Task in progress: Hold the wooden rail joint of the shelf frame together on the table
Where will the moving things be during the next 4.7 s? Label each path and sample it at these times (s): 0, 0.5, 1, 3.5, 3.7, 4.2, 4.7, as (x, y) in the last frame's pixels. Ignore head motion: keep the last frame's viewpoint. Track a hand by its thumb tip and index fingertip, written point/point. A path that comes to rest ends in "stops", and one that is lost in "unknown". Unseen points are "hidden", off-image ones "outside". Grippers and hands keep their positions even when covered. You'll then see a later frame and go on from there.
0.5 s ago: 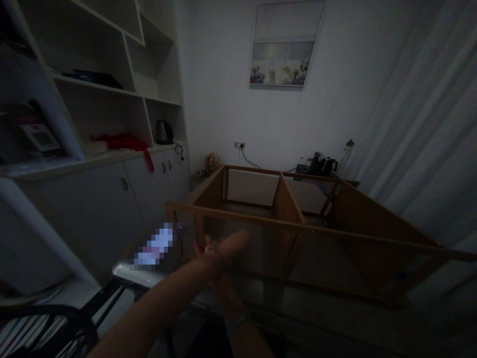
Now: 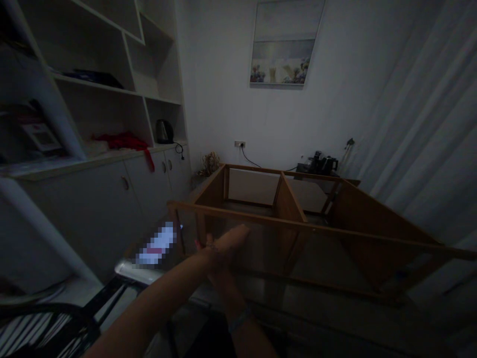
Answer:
wooden ladder-shaped side frame: hidden (300, 245) (291, 241) (293, 244) (293, 243) (299, 243) (294, 243)
left hand: (252, 243)/(251, 236) (173, 240)/(180, 237) (171, 246)/(179, 238) (182, 232)/(185, 232) (167, 226)/(170, 227) (238, 253)/(239, 258) (261, 221)/(261, 223)

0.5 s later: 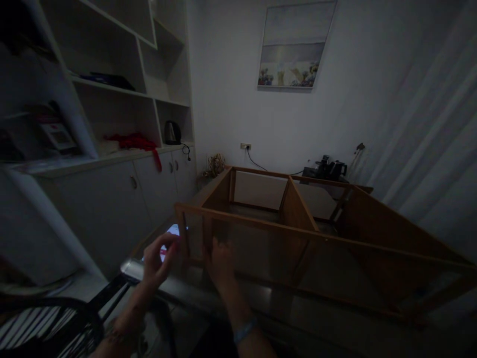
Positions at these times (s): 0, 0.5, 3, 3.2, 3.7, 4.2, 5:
wooden ladder-shaped side frame: (309, 254) (300, 250) (302, 253) (302, 252) (309, 252) stops
left hand: (180, 243)/(186, 239) (177, 247)/(184, 239) (188, 234)/(191, 233) (174, 228)/(177, 229) (246, 261)/(247, 266) (270, 228)/(270, 230) (278, 243)/(283, 244)
right hand: (204, 247)/(212, 241) (204, 244)/(212, 244) (204, 244)/(212, 244) (204, 244)/(211, 245) (216, 244)/(212, 240) unknown

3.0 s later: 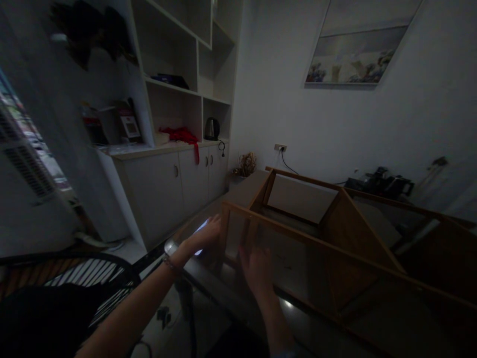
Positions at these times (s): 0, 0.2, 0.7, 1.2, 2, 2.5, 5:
wooden ladder-shaped side frame: (361, 288) (362, 288) (373, 291) (388, 300) (383, 296) (377, 294) hidden
left hand: (223, 231)/(226, 231) (213, 223)/(215, 225) (300, 284)/(300, 290) (334, 253)/(331, 254) (345, 274)/(350, 277) (425, 348)/(417, 328) unknown
right hand: (241, 247)/(246, 247) (241, 246)/(246, 248) (255, 250)/(249, 244) unknown

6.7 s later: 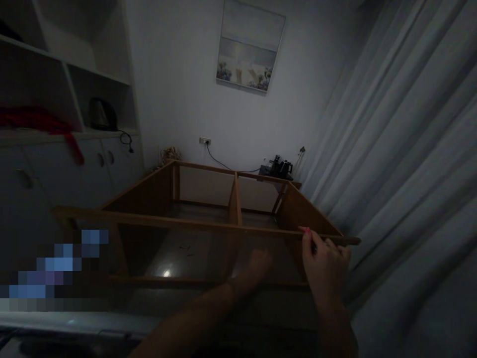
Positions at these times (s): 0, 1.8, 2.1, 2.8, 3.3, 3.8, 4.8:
wooden ladder-shaped side frame: (237, 247) (246, 245) (250, 247) (228, 240) (224, 242) (224, 240) (232, 239)
right hand: (307, 232)/(305, 230) (316, 241)/(321, 249) (317, 240)/(321, 246) (215, 278)/(224, 271) (142, 260)/(141, 253) (232, 250)/(256, 246) (228, 239)/(236, 256)

